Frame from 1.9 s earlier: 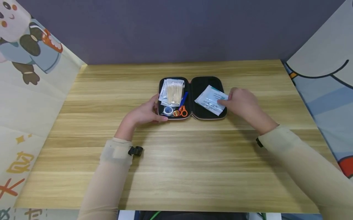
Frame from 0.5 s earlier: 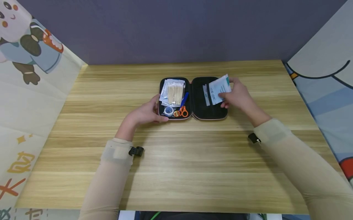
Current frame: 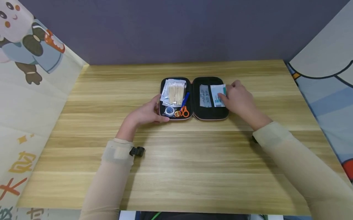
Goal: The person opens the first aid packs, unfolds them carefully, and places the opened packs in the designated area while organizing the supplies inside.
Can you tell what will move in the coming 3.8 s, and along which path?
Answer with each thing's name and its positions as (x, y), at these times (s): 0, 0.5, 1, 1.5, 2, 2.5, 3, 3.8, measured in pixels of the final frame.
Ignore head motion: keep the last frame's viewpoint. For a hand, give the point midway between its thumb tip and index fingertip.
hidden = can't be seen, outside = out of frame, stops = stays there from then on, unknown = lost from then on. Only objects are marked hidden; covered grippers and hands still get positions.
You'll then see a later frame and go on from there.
white and teal dressing packet: (213, 96) (210, 95) stops
pack of wooden cotton swabs: (176, 93) (176, 93) (176, 93) (176, 93) (176, 93) (176, 93) (174, 93) (206, 62)
right hand: (223, 93) (217, 99) (216, 95) (215, 95) (212, 88) (185, 81) (177, 88) (208, 51)

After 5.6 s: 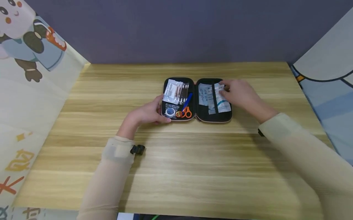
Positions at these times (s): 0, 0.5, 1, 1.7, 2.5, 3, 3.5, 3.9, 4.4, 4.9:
pack of wooden cotton swabs: (218, 99) (217, 98) (209, 98) (207, 96) (209, 93) (208, 94) stops
right hand: (221, 88) (221, 100) (218, 98) (219, 96) (220, 93) (218, 95) (219, 94) (209, 89) (175, 104) (173, 113)

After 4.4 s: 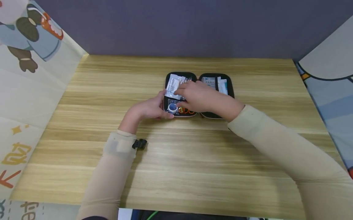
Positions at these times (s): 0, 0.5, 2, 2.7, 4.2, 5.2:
wrapped roll of medical tape: (173, 108) (173, 107) (223, 96) (228, 106) (221, 112) (213, 111)
right hand: (178, 100) (175, 109) (227, 96) (233, 107) (231, 109) (227, 112)

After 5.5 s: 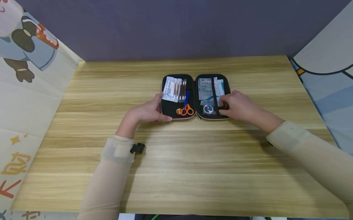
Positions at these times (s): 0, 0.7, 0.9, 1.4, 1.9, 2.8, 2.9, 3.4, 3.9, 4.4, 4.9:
small round red balm tin: (179, 111) (179, 111) (179, 111) hidden hidden (178, 105) (177, 102) (206, 95) (225, 105) (218, 109) (215, 111)
right hand: (225, 110) (220, 100) (196, 100) (176, 110) (177, 113) (176, 108) (176, 105) (207, 97) (227, 106) (220, 110) (220, 107)

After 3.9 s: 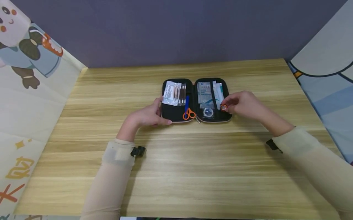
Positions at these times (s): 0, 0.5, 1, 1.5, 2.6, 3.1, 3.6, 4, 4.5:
small round red balm tin: (224, 107) (217, 111) (214, 113) stops
left hand: (168, 109) (168, 108) (168, 108) (167, 108) (168, 108) (170, 104) (175, 96) (179, 99) (176, 94)
right hand: (226, 108) (219, 113) (219, 109) (218, 111) (225, 104) (229, 106) stops

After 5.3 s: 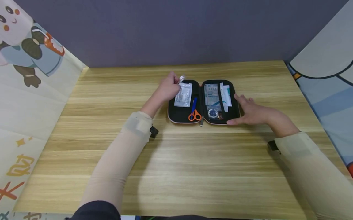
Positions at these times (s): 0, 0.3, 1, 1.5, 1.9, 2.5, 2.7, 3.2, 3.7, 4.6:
clear pack of iodine swabs: (181, 79) (185, 81) (195, 84) (205, 93) (197, 99) (196, 105) (196, 106) (197, 106) stops
small white and teal bandage packets: (184, 95) (185, 95) (193, 90) (199, 86) (196, 89) (195, 95) (196, 98) (194, 97) (191, 98) (188, 96)
left hand: (179, 84) (184, 96) (194, 86) (208, 85) (196, 89) (191, 99) (192, 102) (189, 105) (193, 103) (189, 105)

